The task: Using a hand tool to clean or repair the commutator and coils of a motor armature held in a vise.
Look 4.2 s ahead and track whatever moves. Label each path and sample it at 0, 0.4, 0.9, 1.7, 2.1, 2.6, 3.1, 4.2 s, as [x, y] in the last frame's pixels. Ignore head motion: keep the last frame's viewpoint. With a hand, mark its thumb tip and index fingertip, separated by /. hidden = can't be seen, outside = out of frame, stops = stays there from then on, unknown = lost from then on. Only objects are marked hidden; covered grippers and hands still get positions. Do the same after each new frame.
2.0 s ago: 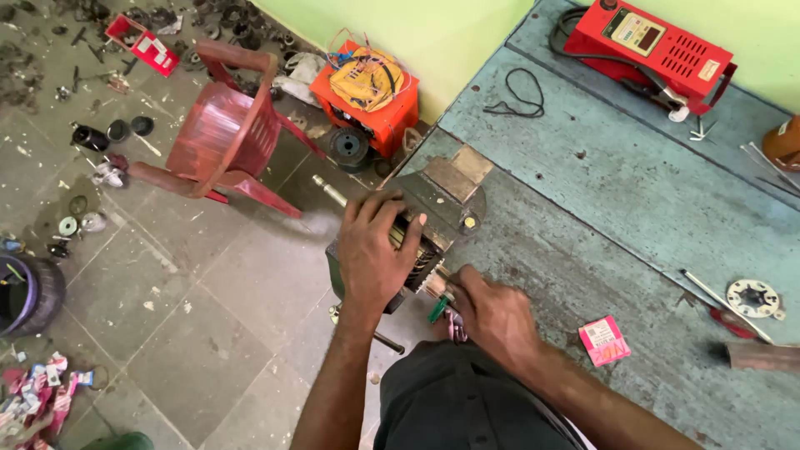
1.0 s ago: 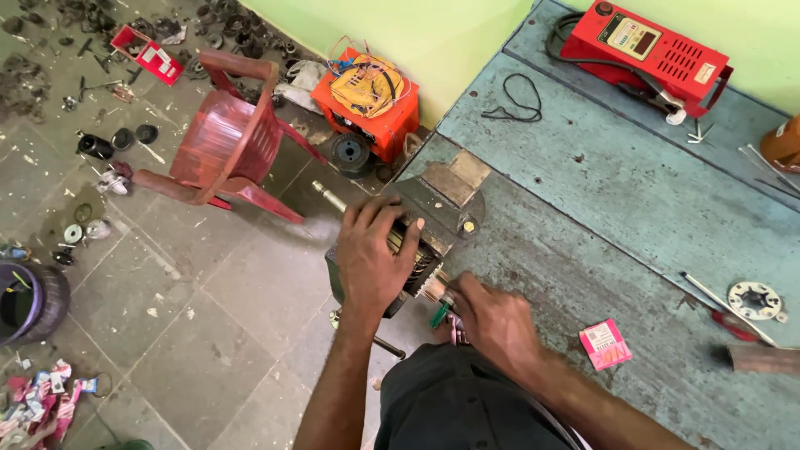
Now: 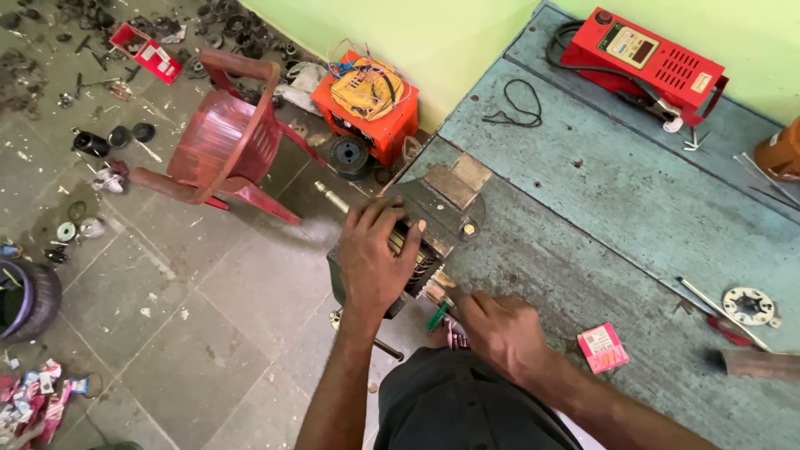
right hand: [469, 325]/[465, 308] [465, 317]/[461, 300] [461, 314]/[458, 298] [462, 319]/[460, 302] [463, 306]/[463, 296] [482, 310]/[464, 281] [463, 309]/[449, 277] [472, 309]/[460, 278]

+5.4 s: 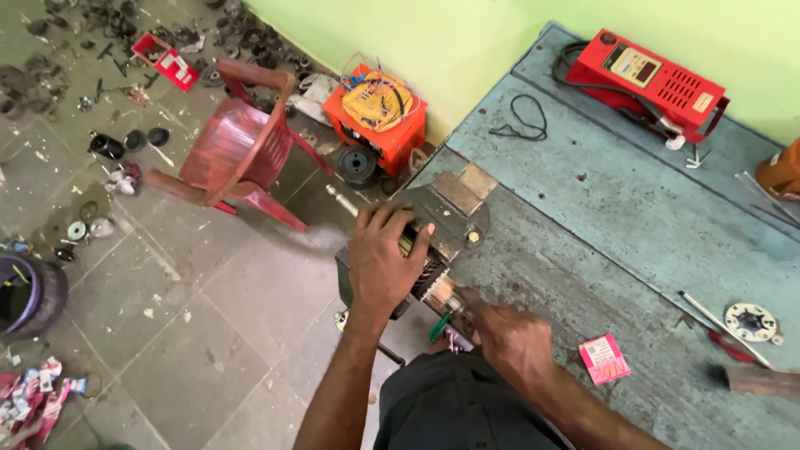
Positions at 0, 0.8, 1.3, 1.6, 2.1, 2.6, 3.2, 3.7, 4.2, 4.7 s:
right hand: [478, 320]/[467, 287] [468, 305]/[450, 275] [475, 318]/[461, 281] [475, 323]/[462, 285] [469, 308]/[452, 281] [478, 312]/[463, 289] [478, 313]/[469, 289] [472, 304]/[461, 280] [483, 314]/[467, 288] [479, 310]/[458, 280]

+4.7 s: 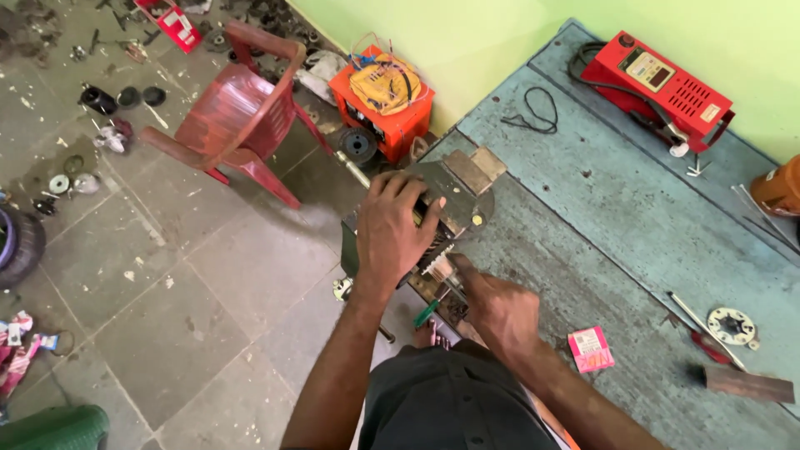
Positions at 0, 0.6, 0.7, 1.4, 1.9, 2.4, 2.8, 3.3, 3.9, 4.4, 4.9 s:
thin metal hacksaw blade: [451, 257] [458, 263] [461, 263] [458, 262] [453, 258] [526, 277] [483, 290] [473, 276] [455, 265] [463, 268] [455, 264]
left hand: [441, 202]/[423, 190] [436, 202]/[422, 190] [437, 200]/[421, 190] [435, 199]/[423, 186] [435, 193]/[421, 183] [441, 187]/[428, 173] [447, 182]/[435, 163] [446, 186]/[435, 175] [443, 191]/[433, 184] [439, 189]/[427, 180] [434, 192]/[424, 185]
right hand: [475, 286]/[458, 256] [475, 292]/[466, 266] [479, 296]/[467, 268] [480, 292]/[467, 264] [472, 284]/[460, 258] [534, 299]/[534, 281] [512, 316]/[512, 296] [488, 307]/[475, 277] [476, 294]/[464, 272] [486, 297]/[472, 272] [479, 296]/[465, 269]

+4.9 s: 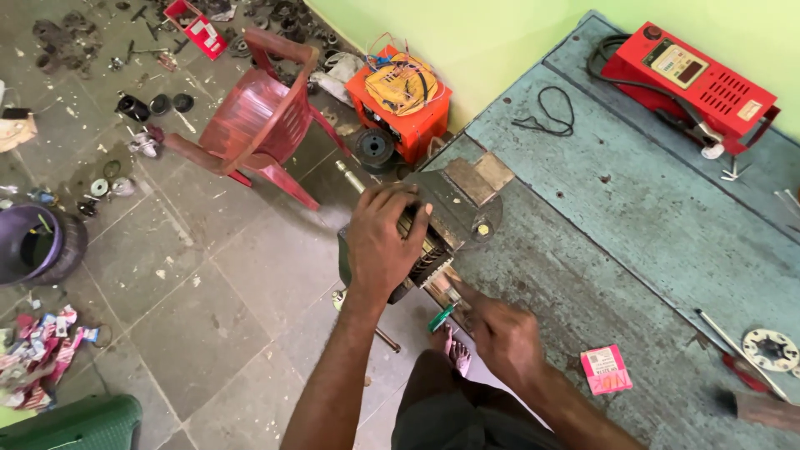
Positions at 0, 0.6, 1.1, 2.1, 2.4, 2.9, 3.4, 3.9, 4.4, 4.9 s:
right hand: [478, 314]/[462, 286] [478, 310]/[464, 284] [478, 306]/[471, 284] [472, 294]/[464, 272] [472, 293]/[463, 274] [471, 295]/[465, 275] [470, 295]/[462, 274] [479, 301]/[472, 281] [481, 310]/[479, 285] [477, 305]/[461, 285]

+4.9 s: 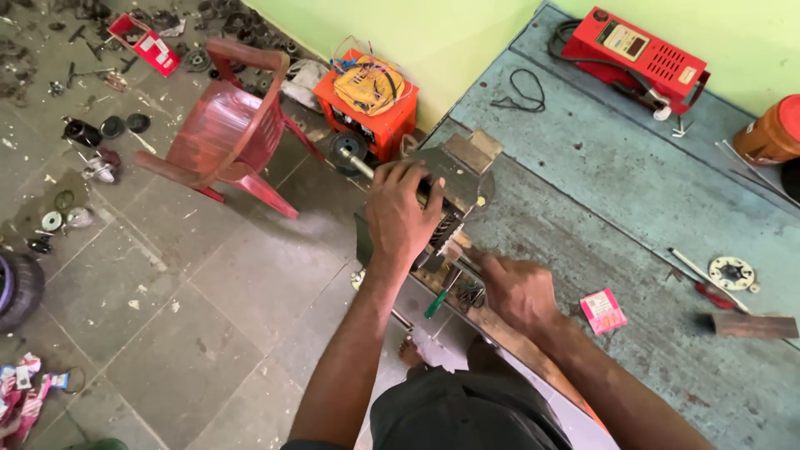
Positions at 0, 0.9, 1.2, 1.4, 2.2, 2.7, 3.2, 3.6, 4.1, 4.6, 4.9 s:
right hand: [493, 269]/[476, 252] [488, 275]/[476, 254] [489, 272]/[479, 255] [490, 275]/[480, 255] [493, 272]/[484, 256] [488, 281]/[480, 256] [493, 268]/[487, 253] [490, 266]/[482, 251] [486, 268]/[479, 251] [496, 283]/[490, 267] [497, 280]/[488, 261]

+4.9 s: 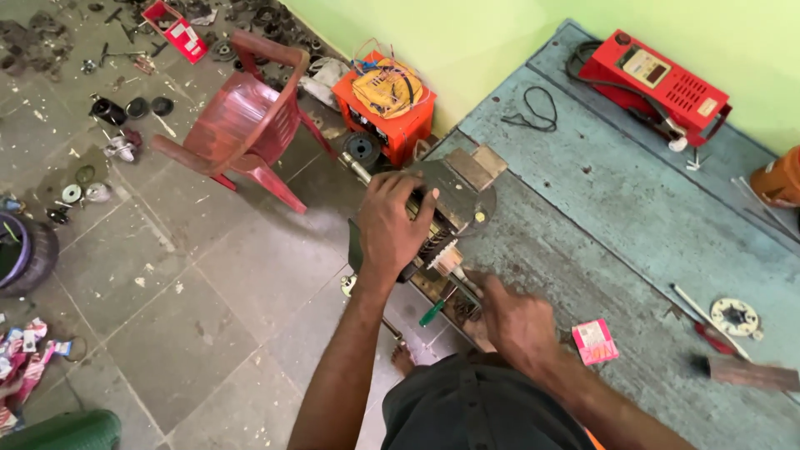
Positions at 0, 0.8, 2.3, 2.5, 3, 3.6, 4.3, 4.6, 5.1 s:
thin metal hacksaw blade: [466, 271] [463, 266] [467, 273] [458, 267] [454, 268] [461, 271] [460, 267] [465, 282] [521, 322]
right hand: [484, 295]/[477, 275] [480, 290]/[474, 271] [481, 293]/[476, 273] [476, 292]/[474, 278] [469, 293]/[466, 277] [479, 308]/[468, 274] [476, 294]/[469, 272] [487, 310]/[486, 289] [535, 340]/[529, 326]

